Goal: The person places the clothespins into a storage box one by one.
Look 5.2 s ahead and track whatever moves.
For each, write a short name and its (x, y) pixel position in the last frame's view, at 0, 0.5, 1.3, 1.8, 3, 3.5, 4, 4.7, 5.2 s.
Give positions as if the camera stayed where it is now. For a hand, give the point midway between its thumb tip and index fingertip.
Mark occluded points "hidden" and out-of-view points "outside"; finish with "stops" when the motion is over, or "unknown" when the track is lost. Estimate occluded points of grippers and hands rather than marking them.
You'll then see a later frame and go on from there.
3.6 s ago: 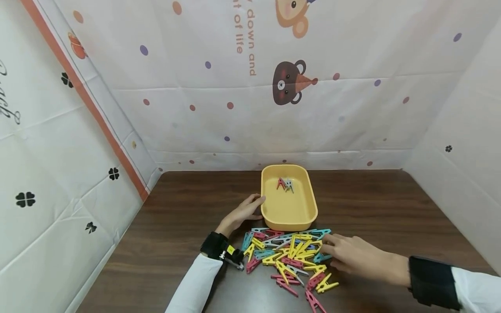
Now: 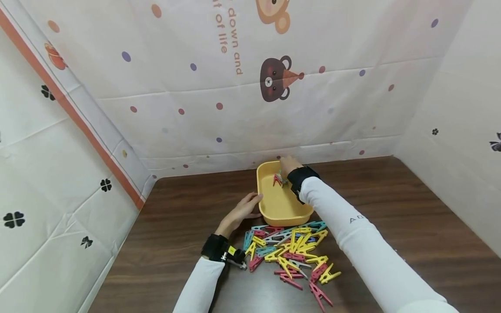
yellow clothespin: (329, 275) (329, 275) (329, 275) (329, 275) (332, 254) (315, 217) (292, 169) (276, 165) (277, 173)
right hand: (285, 173) (284, 172) (314, 202) (336, 276) (338, 257) (319, 219) (292, 172) (279, 169) (279, 178)

